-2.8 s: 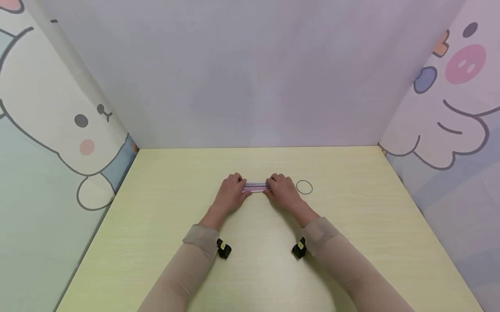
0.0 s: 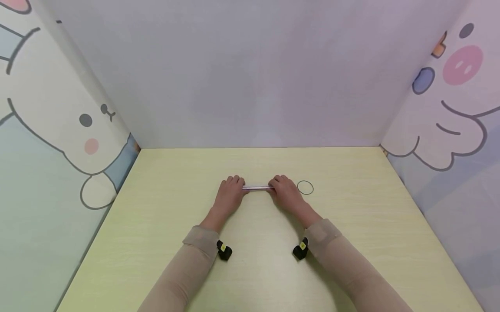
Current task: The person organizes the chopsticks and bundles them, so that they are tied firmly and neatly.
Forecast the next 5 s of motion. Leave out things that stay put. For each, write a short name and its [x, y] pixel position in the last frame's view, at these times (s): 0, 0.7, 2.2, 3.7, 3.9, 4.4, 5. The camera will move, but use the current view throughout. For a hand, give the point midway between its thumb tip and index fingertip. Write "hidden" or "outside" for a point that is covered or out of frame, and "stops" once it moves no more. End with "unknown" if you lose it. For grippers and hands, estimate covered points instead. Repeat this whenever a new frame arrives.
bundle of pastel chopsticks: [256, 187] [257, 188] [256, 190] [248, 177] stops
left hand: [245, 190] [246, 190] [243, 189] [235, 170] stops
right hand: [268, 190] [268, 189] [269, 188] [274, 165] [276, 161] [272, 171] [283, 162]

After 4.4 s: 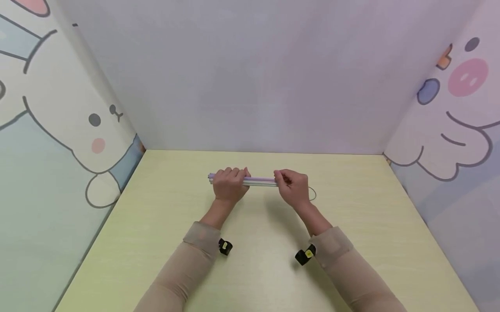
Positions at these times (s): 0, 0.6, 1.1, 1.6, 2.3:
right hand: [277, 175] [288, 166] [299, 167] [300, 185] [306, 200]

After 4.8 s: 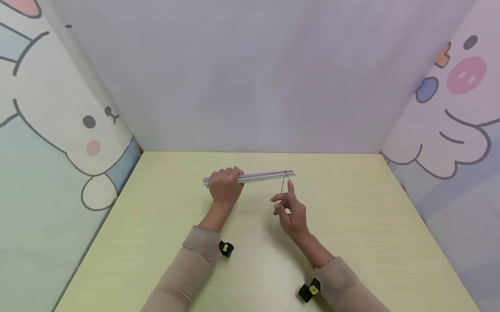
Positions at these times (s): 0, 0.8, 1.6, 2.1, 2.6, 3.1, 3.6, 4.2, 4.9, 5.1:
right hand: [282, 193] [277, 190] [299, 189] [286, 187] [289, 192] [280, 197] [266, 208] [288, 186] [294, 188] [294, 189]

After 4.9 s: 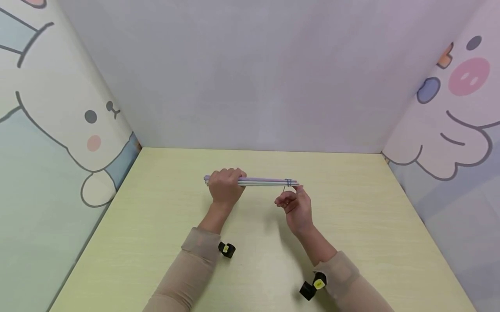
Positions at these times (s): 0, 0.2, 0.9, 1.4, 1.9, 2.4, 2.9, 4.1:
bundle of pastel chopsticks: [252, 181] [252, 182] [253, 184] [252, 182] [251, 179] [254, 181] [259, 181] [262, 186]
left hand: [236, 176] [236, 176] [238, 176] [237, 176] [236, 171] [240, 173] [244, 172] [248, 177]
right hand: [295, 187] [295, 187] [291, 188] [291, 186] [294, 181] [291, 186] [295, 186] [285, 192]

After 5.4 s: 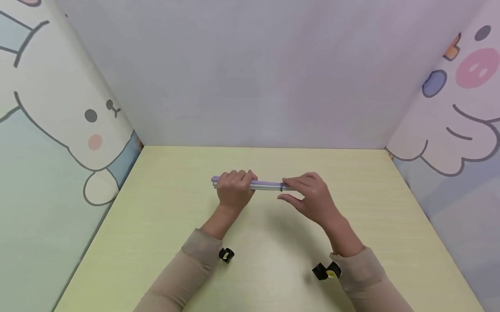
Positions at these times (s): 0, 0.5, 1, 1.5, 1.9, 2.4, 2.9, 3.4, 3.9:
bundle of pastel chopsticks: [264, 185] [267, 186] [265, 184] [269, 185] [270, 184] [271, 184] [277, 187] [268, 182] [269, 179]
dark elastic band: [282, 186] [279, 188] [278, 186] [275, 186] [276, 185] [272, 184] [267, 186] [264, 181] [268, 179]
left hand: [247, 177] [251, 177] [249, 177] [254, 176] [257, 176] [257, 175] [261, 177] [256, 172] [248, 172]
right hand: [283, 191] [278, 190] [281, 190] [276, 190] [273, 189] [275, 188] [267, 189] [278, 186] [288, 184]

